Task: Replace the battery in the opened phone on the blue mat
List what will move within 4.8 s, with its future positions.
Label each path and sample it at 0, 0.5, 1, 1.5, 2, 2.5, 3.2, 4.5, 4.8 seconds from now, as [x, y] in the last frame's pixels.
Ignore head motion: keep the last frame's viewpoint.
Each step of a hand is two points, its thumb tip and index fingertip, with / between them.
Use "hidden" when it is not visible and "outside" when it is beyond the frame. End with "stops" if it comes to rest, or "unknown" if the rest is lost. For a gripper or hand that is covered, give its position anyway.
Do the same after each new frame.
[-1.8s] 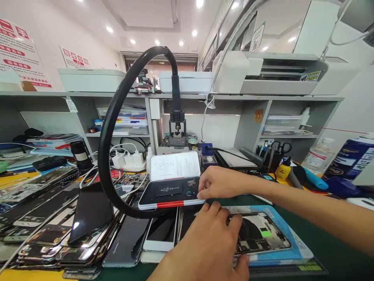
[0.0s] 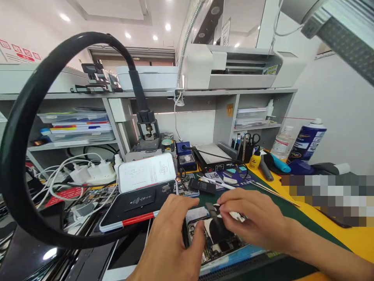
small phone camera module: [212, 210] [212, 219] [214, 221] [211, 213] [211, 215] [210, 215] [205, 197] [163, 190] [162, 191]
left hand: [199, 224]/[204, 205] [210, 235]/[214, 206] [209, 234]/[212, 205] [205, 227]/[210, 204] [206, 231]/[212, 205] [207, 229]/[213, 204] [148, 186]/[144, 175] [118, 184]/[120, 181] [121, 182]/[122, 179]
right hand: [222, 214]/[220, 219] [229, 232]/[218, 226] [222, 221]/[222, 225] [221, 222]/[227, 223] [221, 226]/[225, 225] [223, 225]/[221, 222] [205, 197]/[201, 201] [168, 187]/[170, 190] [164, 184]/[169, 186]

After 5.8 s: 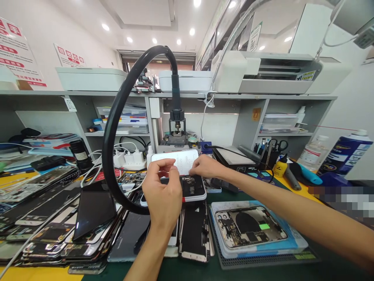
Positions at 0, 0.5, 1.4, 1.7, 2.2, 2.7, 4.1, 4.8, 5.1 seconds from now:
black phone battery: [229, 187] [229, 187] [229, 187] [223, 183] [228, 180] [257, 218] [253, 213] [257, 214] [256, 213]
left hand: [173, 163]/[174, 163] [173, 165]/[174, 164] [173, 164]/[174, 163] [177, 165]/[178, 165] [188, 166]/[183, 165] [241, 226]/[250, 209] [244, 222]/[257, 212] [246, 225]/[262, 217] [245, 225]/[263, 216]
right hand: [189, 174]/[195, 177] [188, 169]/[193, 172] [218, 178]/[222, 178] [231, 195]/[234, 187] [236, 191]/[237, 182] [277, 228]/[265, 211] [268, 221]/[256, 223] [269, 224]/[262, 217] [269, 228]/[259, 219]

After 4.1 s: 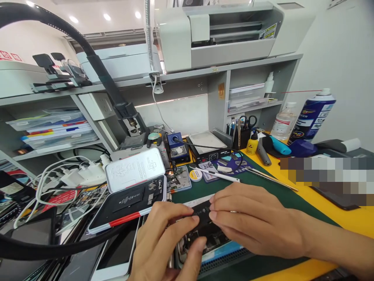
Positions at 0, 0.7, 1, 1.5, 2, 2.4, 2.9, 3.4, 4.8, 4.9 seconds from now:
black phone battery: [202, 222] [207, 220] [207, 218] [204, 215] [207, 217] [212, 216] [245, 231] [213, 208] [219, 211] [219, 212]
left hand: [193, 235]/[202, 224] [196, 238]/[210, 227] [195, 238]/[210, 225] [189, 243]/[207, 226] [183, 245]/[207, 234] [189, 241]/[206, 234] [189, 223]/[196, 202] [181, 213]/[181, 197] [188, 218]/[191, 208] [186, 220]/[190, 208]
right hand: [220, 227]/[206, 233] [220, 232]/[211, 226] [221, 236]/[210, 228] [220, 231]/[216, 226] [220, 223]/[207, 198] [221, 230]/[203, 194] [207, 216]/[219, 221] [217, 193]/[215, 203] [222, 193]/[221, 202] [222, 191]/[221, 201]

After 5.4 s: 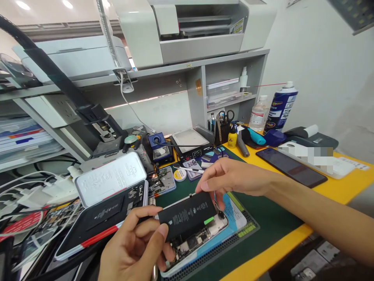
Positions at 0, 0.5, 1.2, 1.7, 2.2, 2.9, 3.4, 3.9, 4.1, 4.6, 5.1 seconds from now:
black phone battery: [187, 215] [185, 214] [191, 216] [182, 214] [185, 216] [205, 195] [200, 216] [200, 215] [199, 216] [196, 216] [195, 216]
left hand: [162, 222]/[165, 214] [158, 217]/[162, 212] [161, 222]/[164, 204] unknown
right hand: [202, 191]/[201, 198] [196, 187]/[205, 207] [205, 200]/[204, 209] [199, 198]/[203, 204] [194, 196]/[200, 204] [191, 187]/[194, 198] [187, 206]/[179, 219] [214, 209]/[195, 202] [216, 215]/[195, 204] [219, 223]/[195, 208] [215, 221]/[202, 213]

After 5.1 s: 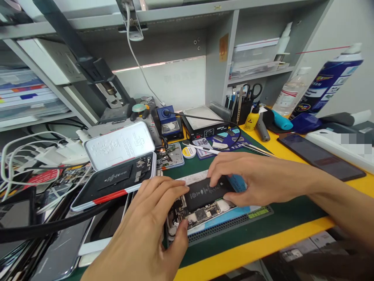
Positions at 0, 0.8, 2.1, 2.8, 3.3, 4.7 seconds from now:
black phone battery: [206, 192] [204, 192] [207, 191] [212, 186] [211, 187] [209, 190]
left hand: [181, 218]/[193, 193] [170, 224]/[191, 192] [180, 225]/[205, 208] [186, 220]/[200, 193] [188, 226]/[207, 204] [189, 226]/[211, 207]
right hand: [227, 200]/[214, 190] [227, 199]/[212, 190] [229, 197]/[209, 190] [234, 193]/[221, 183] [236, 192]/[229, 187] [233, 204]/[217, 209]

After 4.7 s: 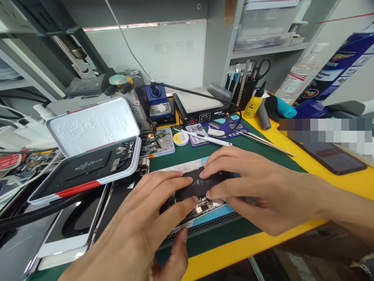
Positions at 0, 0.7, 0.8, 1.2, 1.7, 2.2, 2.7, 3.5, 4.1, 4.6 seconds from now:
left hand: [175, 224]/[202, 203] [176, 229]/[204, 208] [177, 228]/[203, 207] [178, 224]/[203, 207] [178, 224]/[202, 206] [177, 223]/[200, 205] [178, 227]/[202, 205] [179, 223]/[193, 197] [181, 222]/[194, 194] [182, 223]/[194, 191]
right hand: [229, 200]/[209, 205] [230, 202]/[206, 204] [229, 201]/[207, 205] [228, 200]/[207, 203] [225, 204]/[207, 204] [228, 198]/[211, 204] [225, 201]/[208, 205] [226, 208]/[206, 206] [228, 205]/[206, 207] [221, 193]/[202, 172]

